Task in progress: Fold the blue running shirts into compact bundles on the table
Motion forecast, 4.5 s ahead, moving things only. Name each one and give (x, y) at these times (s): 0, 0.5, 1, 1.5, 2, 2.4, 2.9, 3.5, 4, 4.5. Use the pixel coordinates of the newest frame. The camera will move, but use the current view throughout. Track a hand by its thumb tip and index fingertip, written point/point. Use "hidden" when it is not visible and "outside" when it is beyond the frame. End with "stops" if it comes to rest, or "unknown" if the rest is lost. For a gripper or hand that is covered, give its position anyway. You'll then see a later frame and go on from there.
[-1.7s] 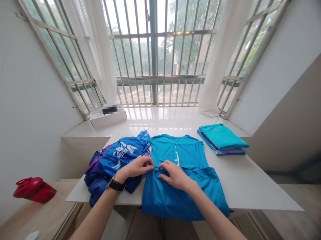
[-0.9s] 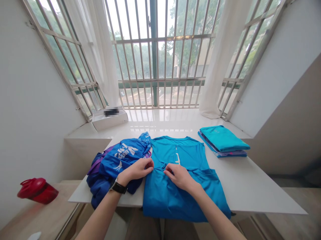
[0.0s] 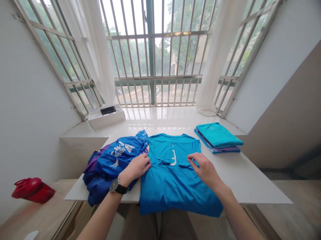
left hand: (150, 165)/(150, 166) (150, 169)/(150, 166) (148, 172)/(150, 170) (148, 172)/(149, 171) (145, 173)/(149, 171) (169, 169)/(169, 166) (208, 178)/(204, 182) (205, 177)/(205, 178) (216, 182)/(212, 185) (218, 190)/(221, 185)
right hand: (188, 160)/(186, 161) (207, 173)/(207, 173) (210, 190)/(209, 193) (213, 191)/(213, 197) (217, 183)/(210, 180) (216, 182)/(208, 170) (216, 183)/(214, 172) (214, 178)/(209, 180) (217, 177)/(213, 174) (211, 189)/(206, 177)

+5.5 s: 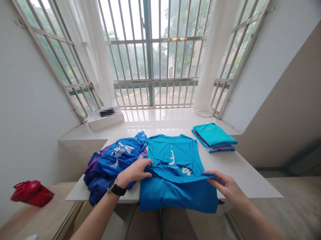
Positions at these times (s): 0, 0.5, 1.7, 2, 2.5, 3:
left hand: (151, 174)/(153, 167) (153, 173)/(151, 167) (157, 165)/(155, 168) (157, 169)/(156, 168) (156, 164)/(157, 159) (166, 166)/(163, 154)
right hand: (207, 178)/(202, 175) (206, 179)/(201, 176) (202, 169)/(200, 171) (200, 170)/(199, 171) (198, 166)/(196, 163) (186, 168)/(189, 156)

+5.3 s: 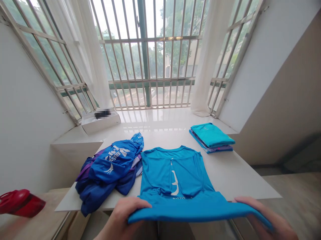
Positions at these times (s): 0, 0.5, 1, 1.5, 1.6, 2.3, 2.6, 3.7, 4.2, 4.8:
turquoise marathon running shirt: (178, 187) (177, 172) (176, 171) (174, 165) (174, 165) (178, 164) stops
left hand: (146, 215)/(149, 209) (154, 153)/(153, 156) (151, 153)/(148, 154) (153, 148)/(152, 147) (153, 152)/(153, 146) (150, 152)/(148, 155) (151, 157)/(148, 159) (155, 144)/(152, 147) (152, 141)/(151, 145) (151, 140)/(151, 144)
right hand: (244, 213)/(235, 201) (196, 152)/(197, 156) (195, 152)/(199, 157) (186, 146)/(186, 142) (173, 146)/(173, 145) (160, 145)/(160, 143) stops

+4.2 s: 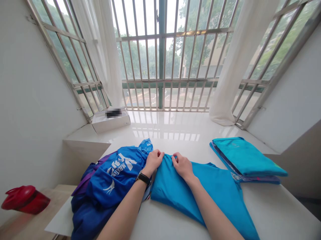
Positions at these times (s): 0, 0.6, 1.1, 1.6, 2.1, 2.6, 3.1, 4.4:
left hand: (163, 152)/(162, 157) (162, 151)/(162, 156) (162, 150)/(161, 157) (165, 149)/(161, 158) (166, 152)/(162, 159) (166, 149)/(165, 149) (163, 162)/(158, 160) (165, 152)/(168, 158)

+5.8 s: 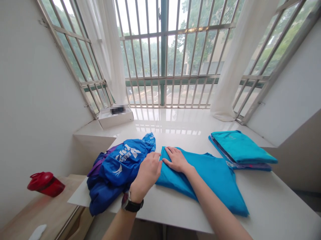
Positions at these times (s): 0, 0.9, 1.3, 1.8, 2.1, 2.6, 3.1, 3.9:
turquoise marathon running shirt: (197, 177) (191, 176) (192, 167) (185, 160) (179, 160) stops
left hand: (161, 162)/(163, 157) (184, 172)/(178, 159) (181, 159)/(182, 151) (179, 166)/(179, 155) (173, 164)/(174, 153) (192, 189)/(188, 176) (189, 187)/(184, 181) (192, 182)/(188, 173)
right hand: (164, 158)/(164, 148) (191, 187)/(199, 179) (185, 180)/(192, 174) (183, 176)/(184, 170) (187, 163)/(186, 165) (193, 162)/(190, 160) (196, 170)/(194, 169) (198, 172)/(196, 170)

